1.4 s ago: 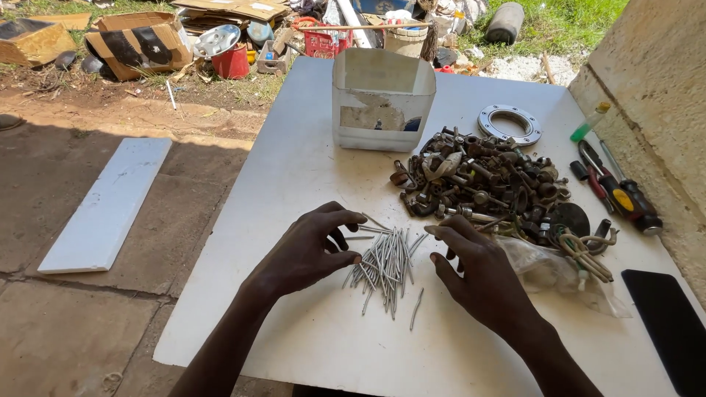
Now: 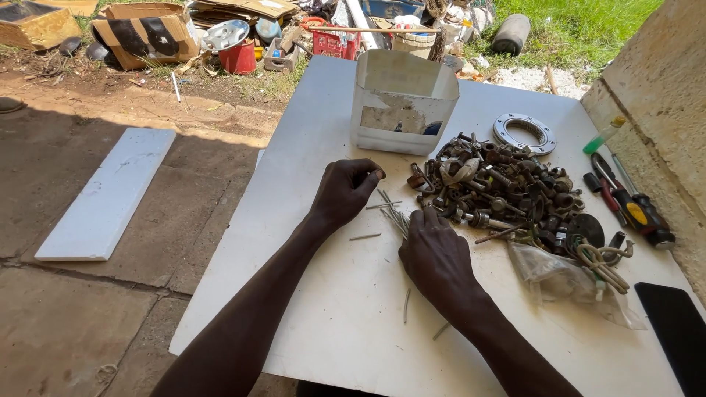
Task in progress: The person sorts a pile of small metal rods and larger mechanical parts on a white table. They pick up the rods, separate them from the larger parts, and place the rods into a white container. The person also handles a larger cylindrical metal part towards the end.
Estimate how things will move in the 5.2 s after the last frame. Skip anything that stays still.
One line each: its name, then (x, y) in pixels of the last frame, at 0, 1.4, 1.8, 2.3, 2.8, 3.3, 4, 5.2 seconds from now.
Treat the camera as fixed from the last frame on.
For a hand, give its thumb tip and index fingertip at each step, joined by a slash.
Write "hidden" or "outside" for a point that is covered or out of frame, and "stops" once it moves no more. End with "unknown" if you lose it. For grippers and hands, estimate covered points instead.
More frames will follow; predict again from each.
large bundle of thin metal rods: (399, 223) (439, 209) (471, 186) (440, 215) (445, 238) (442, 237) (431, 254) (427, 243)
left hand: (377, 173)/(385, 178) (421, 183)/(433, 170) (403, 176)/(431, 177) (400, 214)/(414, 216) (411, 211)/(420, 222) (406, 214)/(418, 227) (377, 230)/(406, 241) (381, 239)/(405, 223)
right hand: (412, 246)/(418, 231) (437, 189)/(415, 201) (459, 168)/(442, 184) (425, 190)/(419, 207) (420, 213)/(424, 206) (424, 205)/(411, 197) (405, 262)/(402, 260) (407, 218)/(409, 200)

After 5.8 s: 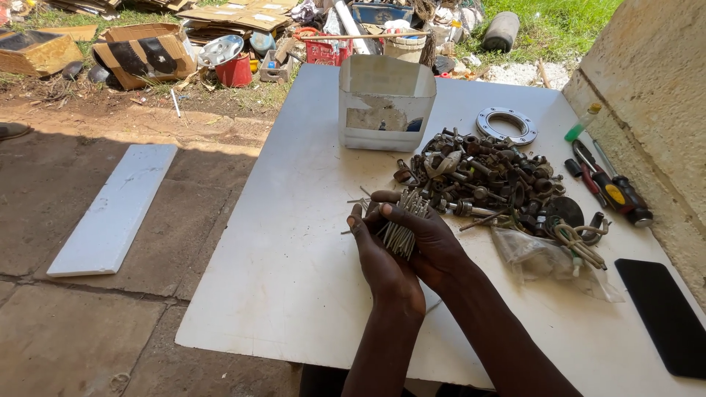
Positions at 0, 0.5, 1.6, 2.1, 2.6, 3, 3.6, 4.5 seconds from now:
large bundle of thin metal rods: (403, 224) (389, 228) (391, 225) (395, 225) (419, 170) hidden hidden hidden
small handful of thin metal rods: hidden hidden hidden hidden (400, 240) (400, 240) (400, 240) (388, 194)
left hand: (356, 233)/(384, 213) (335, 225)/(370, 203) (343, 222)/(373, 202) (350, 220)/(376, 203) (359, 150)/(380, 141) (338, 142)/(346, 145) (353, 172)/(356, 173) (360, 188)/(368, 177)
right hand: (377, 207)/(371, 194) (360, 211)/(360, 202) (361, 212)/(376, 223) (353, 230)/(377, 244) (427, 107)/(426, 140) (371, 79)/(381, 79) (380, 209)/(379, 199) (390, 199)/(390, 202)

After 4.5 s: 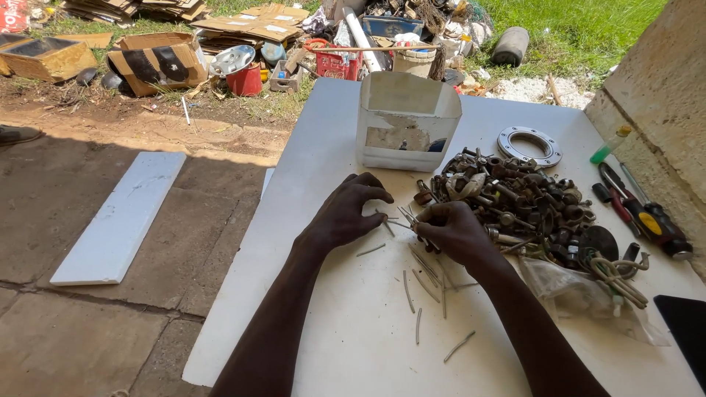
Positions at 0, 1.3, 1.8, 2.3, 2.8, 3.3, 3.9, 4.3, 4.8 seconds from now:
small handful of thin metal rods: (410, 221) (426, 228) (384, 195) (365, 188) (362, 183) (360, 182) (375, 193) (370, 194) (379, 197)
left hand: (384, 216)/(392, 204) (433, 217)/(440, 186) (358, 178)/(387, 165) (354, 160)/(377, 169) (350, 157)/(378, 163) (345, 155)/(375, 163) (344, 164)/(378, 157) (341, 168)/(371, 161) (350, 163)/(375, 161)
right hand: (414, 228)/(413, 230) (432, 201)/(413, 217) (411, 203)/(406, 193) (473, 283)/(483, 292) (455, 275)/(461, 278) (418, 255)/(418, 254) (402, 194)/(400, 193) (410, 168)/(408, 166) (393, 195)/(391, 192)

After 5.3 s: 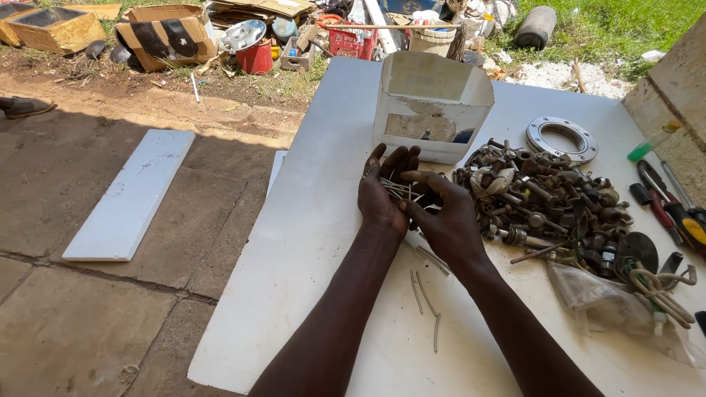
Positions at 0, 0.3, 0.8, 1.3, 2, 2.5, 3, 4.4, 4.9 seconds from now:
small handful of thin metal rods: (397, 191) (395, 187) (399, 187) (405, 190) (412, 192) (401, 187) (358, 169) (389, 185) (383, 185)
left hand: (375, 161)/(385, 146) (366, 160)/(381, 144) (389, 159)/(413, 151) (379, 157)/(415, 146) (396, 160)/(421, 151) (387, 153)/(400, 145) (349, 143)/(369, 143) (368, 155)/(391, 152) (360, 152)/(389, 147)
right hand: (400, 198)/(403, 171) (414, 188)/(413, 174) (405, 177)/(399, 177) (423, 170)/(419, 170) (423, 162)/(420, 165) (417, 196)/(414, 193) (418, 275)/(434, 232) (391, 156)/(386, 158) (406, 167)/(397, 159)

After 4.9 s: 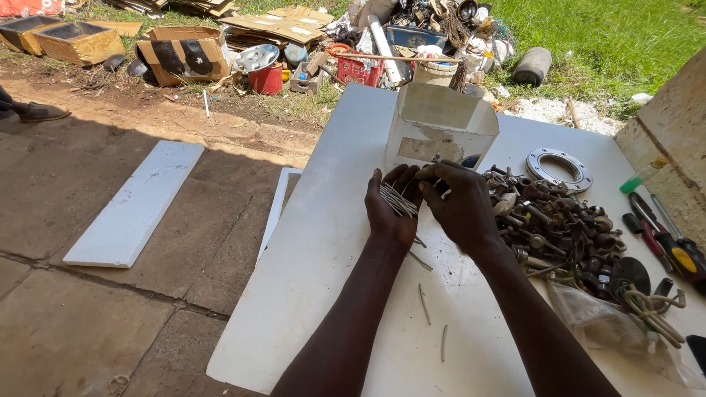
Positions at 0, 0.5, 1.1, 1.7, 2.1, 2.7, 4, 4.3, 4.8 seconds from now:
small handful of thin metal rods: (397, 200) (373, 187) (371, 186) (397, 193) (398, 194) (398, 194) (389, 193) stops
left hand: (378, 167)/(404, 164) (359, 162)/(379, 162) (356, 161)/(377, 159) (385, 169)/(404, 160) (386, 170)/(398, 160) (372, 167)/(396, 159) (371, 174)/(394, 157) (367, 170)/(392, 161) (361, 169)/(391, 160)
right hand: (423, 183)/(415, 175) (412, 246)/(412, 247) (423, 240)/(432, 244) (410, 194)/(413, 194) (415, 198)/(418, 194) (416, 180)/(415, 178) (461, 295)/(466, 297) (454, 337)/(468, 343) (442, 302)/(440, 305)

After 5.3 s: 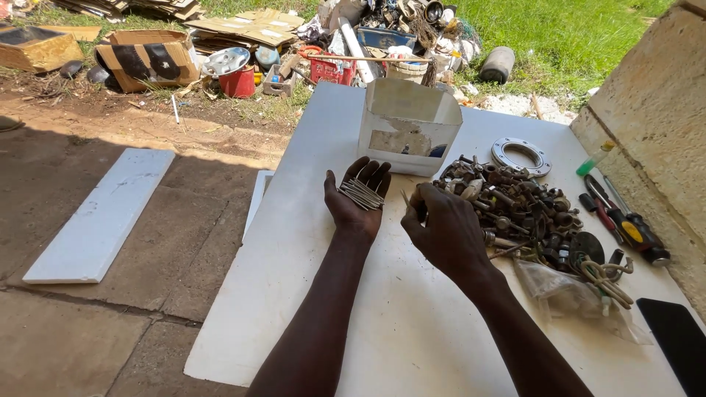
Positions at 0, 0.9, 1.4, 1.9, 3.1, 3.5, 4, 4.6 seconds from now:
small handful of thin metal rods: (361, 194) (362, 191) (370, 184) (401, 178) hidden hidden hidden hidden
left hand: (331, 171)/(365, 157) (343, 172)/(375, 157) (352, 169)/(382, 160) (359, 166)/(388, 158) (421, 206)/(427, 188) (403, 208)/(416, 194) (424, 191)/(432, 193) (433, 192)/(441, 201)
right hand: (412, 210)/(416, 215) (369, 200)/(377, 198) (383, 198)/(384, 195) (397, 170)/(388, 175) (477, 199)/(474, 197) (502, 197)/(492, 195) (504, 194)/(498, 195) (517, 188)/(514, 194)

